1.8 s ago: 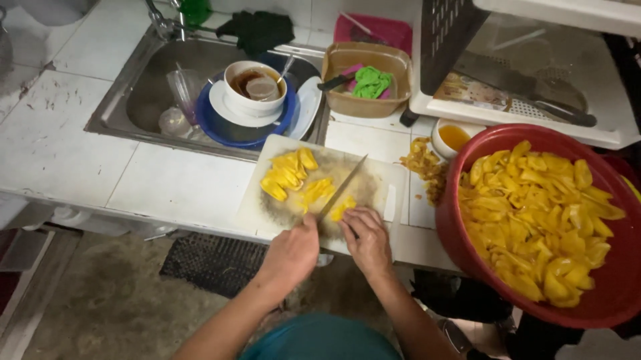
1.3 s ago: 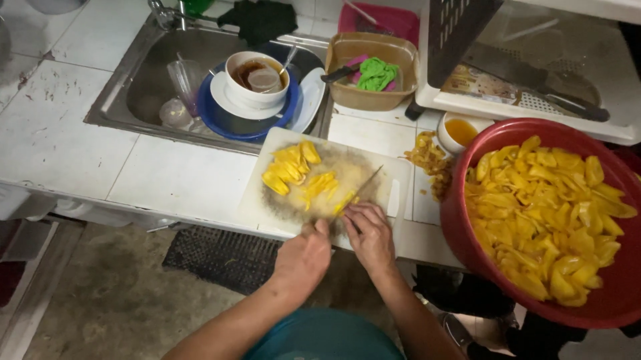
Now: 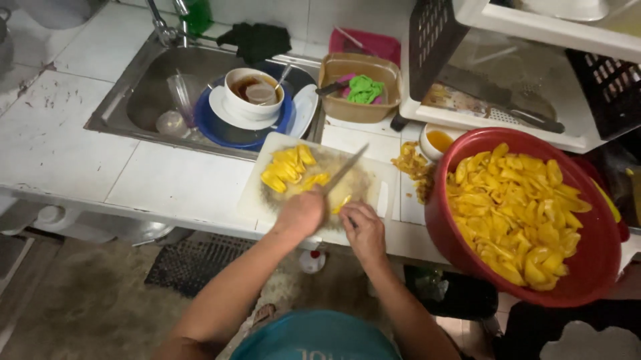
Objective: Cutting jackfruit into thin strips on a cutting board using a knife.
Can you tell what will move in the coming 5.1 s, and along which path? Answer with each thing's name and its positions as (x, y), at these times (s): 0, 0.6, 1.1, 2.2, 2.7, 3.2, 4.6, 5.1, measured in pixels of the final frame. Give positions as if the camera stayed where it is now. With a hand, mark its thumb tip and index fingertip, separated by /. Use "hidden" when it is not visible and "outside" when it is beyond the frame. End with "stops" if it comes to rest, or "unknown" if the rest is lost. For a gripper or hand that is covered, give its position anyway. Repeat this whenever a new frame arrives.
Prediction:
kitchen knife: (343, 172) (351, 194) (346, 174) (339, 201) (332, 201) (317, 182) (310, 181) (316, 189)
yellow jackfruit piece: (306, 154) (306, 154) (306, 154) (306, 154) (297, 147) (340, 210) (340, 202) (336, 198)
left hand: (319, 203)/(316, 199) (318, 236)/(317, 226) (320, 207)/(316, 198) (317, 223)/(315, 221) (313, 219)/(311, 218) (298, 219)/(292, 215) (294, 221)/(284, 223) (296, 229)/(287, 223)
right hand: (343, 217)/(344, 211) (343, 215)/(342, 209) (344, 213)/(344, 209) (313, 160)/(314, 153) (307, 143)/(308, 144) (349, 208)/(346, 197) (341, 197)/(347, 192) (342, 196)/(349, 185)

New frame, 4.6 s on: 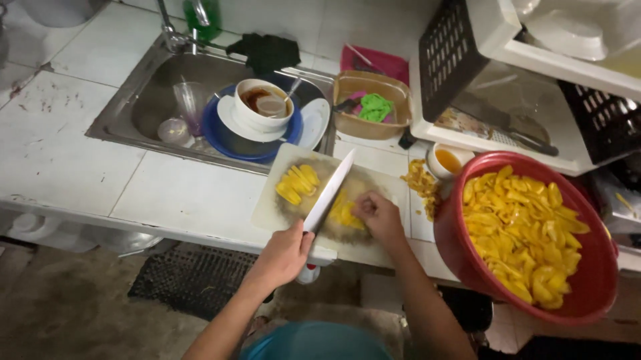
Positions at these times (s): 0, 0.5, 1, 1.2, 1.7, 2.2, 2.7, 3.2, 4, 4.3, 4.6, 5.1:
kitchen knife: (327, 194) (332, 202) (329, 198) (327, 193) (334, 198) (347, 198) (361, 185) (360, 178) (363, 200) (361, 180) (361, 200) (367, 200)
left hand: (311, 234)/(300, 235) (311, 242)/(302, 235) (303, 242)/(300, 233) (304, 239)/(300, 226) (306, 242)/(305, 231) (315, 243)/(312, 225) (330, 217)/(330, 213) (333, 207)/(333, 202) (332, 237)/(331, 229) (340, 211)/(336, 203) (329, 240)/(326, 230) (336, 235)/(333, 225)
right hand: (353, 211)/(359, 205) (355, 210)/(362, 199) (347, 216)/(354, 198) (345, 212)/(355, 195) (361, 213)/(363, 207) (357, 227)/(353, 211) (357, 225)/(356, 214) (357, 229)/(356, 218) (359, 230)/(358, 219) stops

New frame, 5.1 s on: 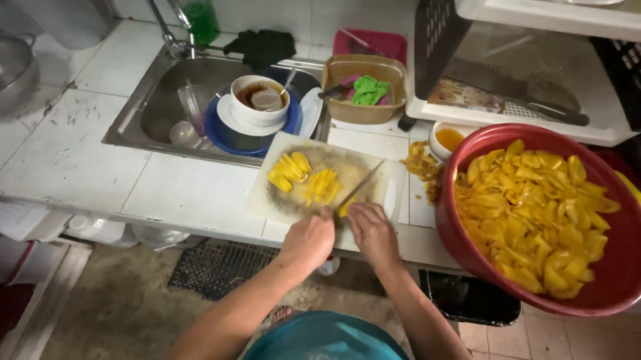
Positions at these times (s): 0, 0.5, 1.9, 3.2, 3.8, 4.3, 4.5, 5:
kitchen knife: (357, 188) (354, 181) (361, 190) (362, 179) (355, 204) (337, 178) (333, 201) (328, 199)
yellow jackfruit piece: (301, 162) (301, 162) (301, 162) (301, 162) (301, 162) (301, 162) (301, 162) (309, 151)
left hand: (325, 225)/(323, 215) (319, 222)/(319, 207) (320, 228)/(322, 216) (330, 210)/(331, 206) (320, 244)/(317, 238) (301, 212)/(303, 191) (310, 225)/(309, 216) (312, 218)/(313, 214)
right hand: (352, 217)/(350, 210) (355, 216)/(354, 209) (353, 215)/(354, 209) (353, 214)/(355, 209) (368, 210)/(373, 209) (371, 210)/(378, 200) (342, 181)/(339, 171) (310, 153)/(309, 141)

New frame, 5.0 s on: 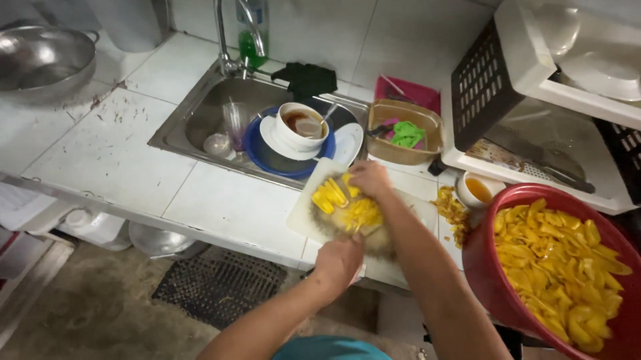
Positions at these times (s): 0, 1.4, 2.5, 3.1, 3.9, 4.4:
kitchen knife: (370, 231) (375, 216) (369, 210) (377, 207) (391, 198) (392, 206)
yellow jackfruit piece: (351, 183) (390, 230) (388, 219) (381, 222) (390, 221) (391, 221)
left hand: (353, 247)/(353, 243) (352, 246)/(343, 244) (347, 243)/(338, 241) (351, 243)/(346, 238) (368, 225)/(366, 222) (358, 241)/(363, 228)
right hand: (350, 185)/(350, 173) (390, 249)/(385, 233) (383, 237)/(384, 225) (378, 238)/(379, 226) (382, 244)/(383, 229) (385, 243)/(384, 229)

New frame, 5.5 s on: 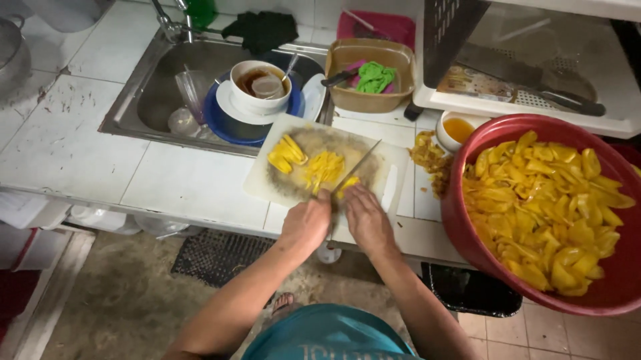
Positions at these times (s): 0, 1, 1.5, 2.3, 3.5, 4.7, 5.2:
kitchen knife: (354, 169) (356, 155) (353, 171) (355, 161) (356, 177) (354, 172) (354, 178)
left hand: (321, 211)/(319, 204) (329, 187)/(331, 180) (320, 209)/(319, 198) (323, 204)/(324, 193) (323, 212)/(324, 205) (326, 218)/(324, 206) (333, 224)/(329, 216)
right hand: (350, 207)/(347, 191) (353, 203)/(351, 193) (351, 191)/(355, 183) (354, 190)/(357, 184) (356, 191)/(360, 183) (354, 200)/(355, 190) (353, 200)/(355, 195)

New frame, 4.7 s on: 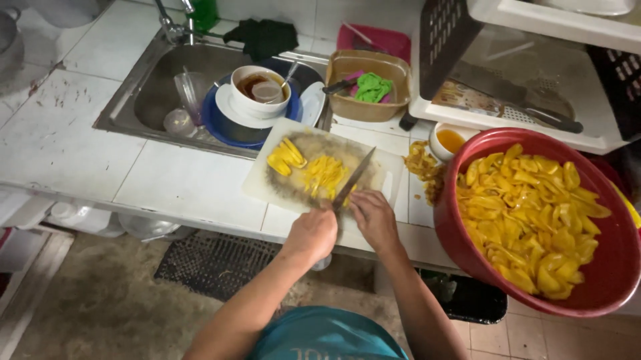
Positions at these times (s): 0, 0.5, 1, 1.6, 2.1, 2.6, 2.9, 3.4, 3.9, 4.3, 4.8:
kitchen knife: (353, 179) (351, 185) (358, 168) (360, 167) (356, 186) (334, 190) (311, 190) (321, 195) (323, 182) (323, 162) (332, 176)
yellow jackfruit piece: (293, 152) (293, 152) (293, 152) (293, 152) (293, 152) (293, 152) (293, 152) (302, 149) (350, 146) (347, 195) (340, 195)
left hand: (324, 223)/(322, 211) (330, 229)/(326, 221) (335, 204)/(331, 198) (336, 196)/(332, 200) (327, 217)/(327, 211) (290, 199)/(293, 196) (298, 190)/(297, 190) (301, 207)/(303, 200) (297, 201)/(297, 199) (299, 195)/(294, 192) (307, 220)/(302, 209)
right hand: (352, 206)/(352, 197) (350, 206)/(352, 201) (353, 207)/(354, 201) (353, 207)/(353, 202) (364, 200)/(371, 198) (379, 196)/(379, 195) (379, 182)/(380, 177) (306, 145)/(310, 142) (359, 153)/(359, 141) (372, 197)/(372, 189) (343, 209)/(339, 198)

